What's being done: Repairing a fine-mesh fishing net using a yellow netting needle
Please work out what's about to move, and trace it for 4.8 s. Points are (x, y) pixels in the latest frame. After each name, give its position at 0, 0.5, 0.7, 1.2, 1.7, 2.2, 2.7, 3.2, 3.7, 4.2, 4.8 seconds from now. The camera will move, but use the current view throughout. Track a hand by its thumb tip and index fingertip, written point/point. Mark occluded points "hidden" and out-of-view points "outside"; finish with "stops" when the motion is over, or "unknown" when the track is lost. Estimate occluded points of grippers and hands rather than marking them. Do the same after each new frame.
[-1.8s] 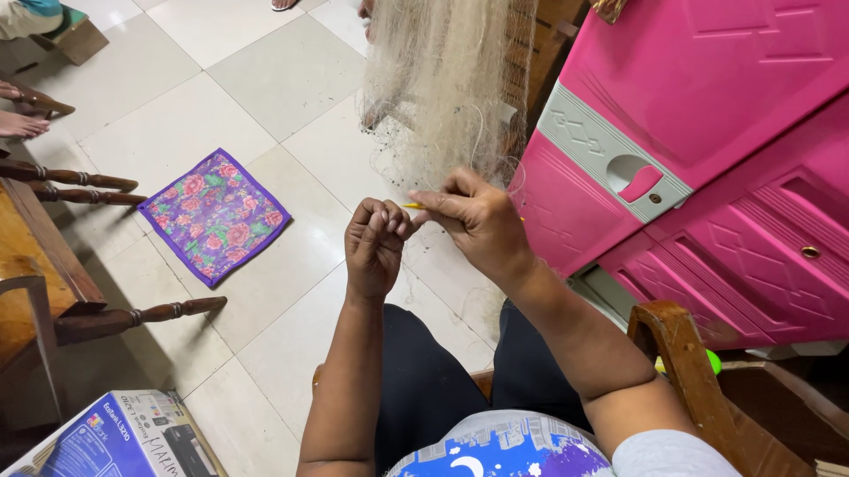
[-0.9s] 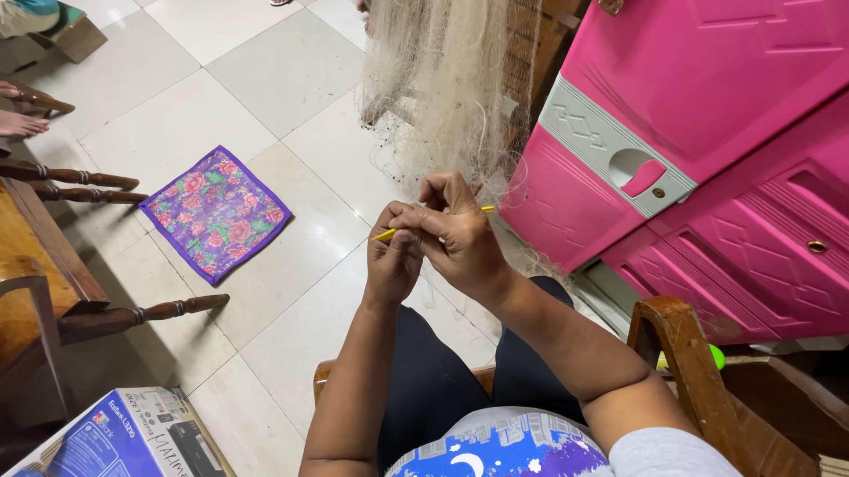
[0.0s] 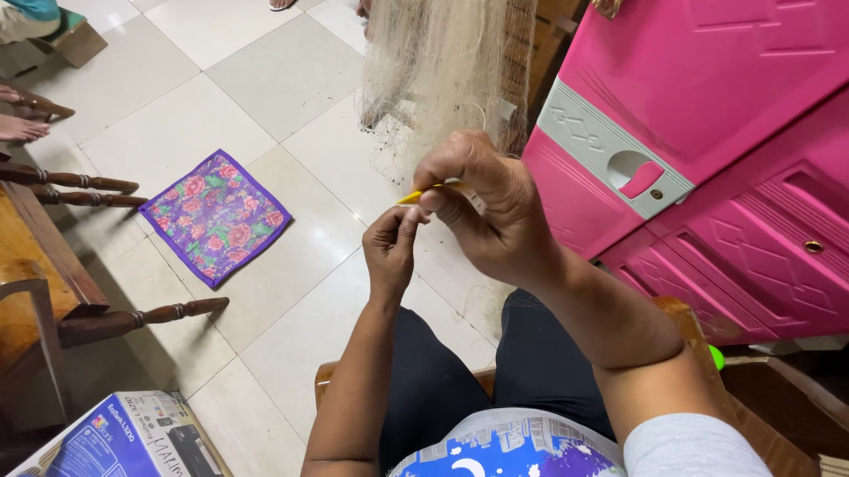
yellow netting needle: (431, 192) (479, 201) (466, 203) (409, 237) (388, 386) (631, 231) (659, 136) (636, 126) (555, 215) (503, 310) (582, 321)
fine-mesh fishing net: (444, 90) (443, 97) (443, 97) (444, 100) (445, 103) (448, 107) (454, 95) (483, 98) (491, 97) (493, 102) (494, 107)
left hand: (415, 211)/(426, 222) (398, 212)/(431, 228) (401, 214)/(431, 228) (413, 215)/(435, 237) (447, 227)/(457, 232) (557, 238)/(570, 228) (600, 242)/(616, 230) (617, 244)/(627, 244) (571, 237)/(574, 230) (529, 237)/(551, 246) (552, 238)/(553, 246)
right hand: (425, 192)/(423, 192) (438, 205)/(442, 204) (430, 209)/(436, 204) (403, 236)/(400, 241) (362, 424)/(364, 423) (599, 222)/(578, 220) (617, 174)/(623, 183) (577, 179)/(587, 185) (542, 215)/(529, 226) (474, 337)/(480, 338) (544, 362)/(544, 345)

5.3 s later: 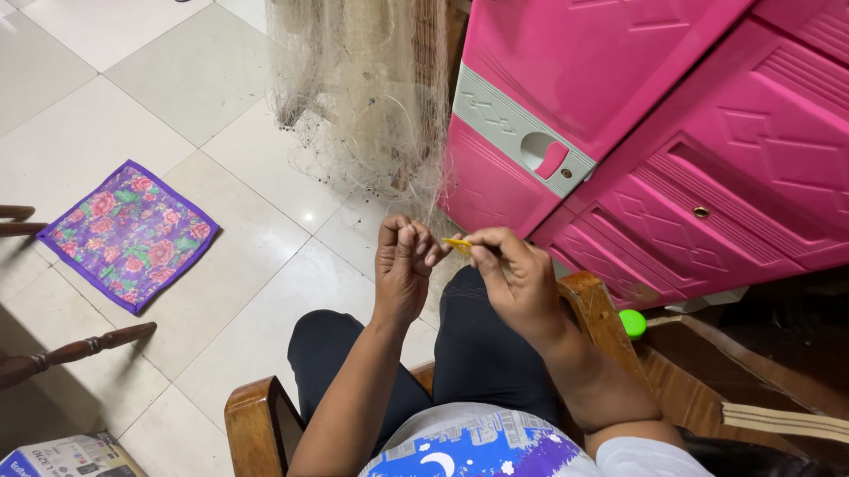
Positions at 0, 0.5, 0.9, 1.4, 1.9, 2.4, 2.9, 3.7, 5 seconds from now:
yellow netting needle: (462, 245) (482, 220) (449, 232) (424, 287) (469, 259) (422, 299) (403, 303) (402, 320) (453, 293)
left hand: (406, 228)/(411, 230) (402, 229)/(409, 227) (411, 231)/(416, 229) (420, 227)/(423, 229) (415, 230)/(417, 232) (415, 233)/(419, 233) (393, 267)/(415, 231) (417, 234)/(417, 233) (420, 250)/(429, 217)
right hand: (476, 245)/(469, 241) (456, 214)/(452, 216) (431, 238)/(431, 220) (409, 316)/(400, 315) (458, 257)/(448, 231) (409, 297)/(401, 256) (393, 300)/(385, 257) (392, 312)/(377, 276) (435, 287)/(418, 270)

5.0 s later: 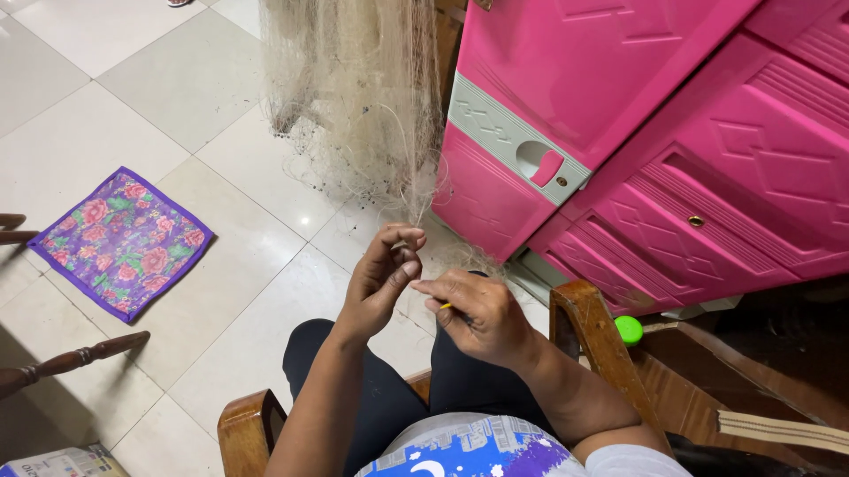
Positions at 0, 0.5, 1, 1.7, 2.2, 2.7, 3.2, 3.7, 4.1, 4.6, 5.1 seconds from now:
yellow netting needle: (446, 306) (466, 257) (442, 227) (434, 224) (417, 228) (370, 278) (347, 379) (356, 355) (458, 207) (427, 219) (354, 311)
left hand: (413, 261)/(421, 228) (405, 247)/(388, 237) (367, 218)/(371, 218) (361, 219)/(367, 222) (366, 221)/(376, 224) (389, 223)/(394, 227) (382, 227)/(382, 228) (390, 249)/(395, 254) (368, 235)/(372, 241) (372, 236)/(376, 239) (381, 245)/(381, 248)
right hand: (427, 300)/(409, 283) (438, 257)/(430, 255) (414, 235)/(392, 215) (405, 225)/(401, 222) (403, 225)/(403, 217) (343, 303)/(344, 292) (318, 424)/(321, 428) (324, 396)/(324, 399) (421, 223)/(425, 220) (396, 238)/(398, 226) (332, 346)/(326, 344)

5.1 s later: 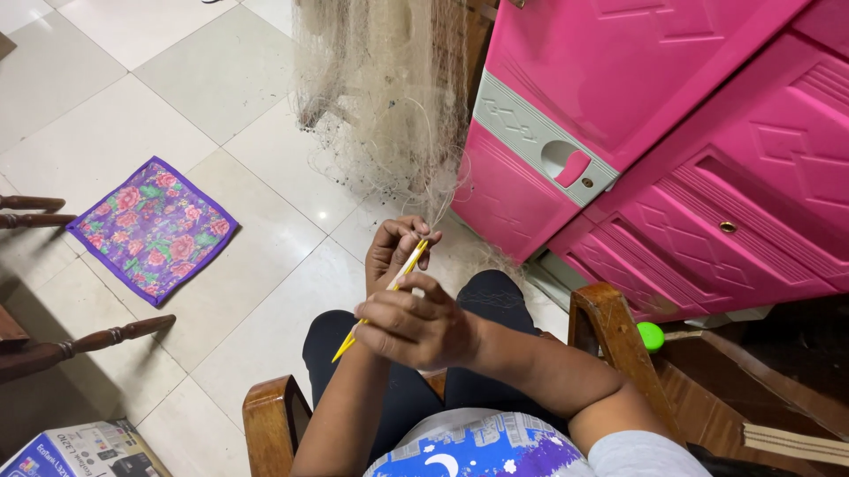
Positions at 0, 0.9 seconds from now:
yellow netting needle: (382, 299) (462, 235)
left hand: (408, 237)/(408, 241) (413, 251)/(397, 211)
right hand: (360, 332)/(354, 330) (464, 238)/(459, 238)

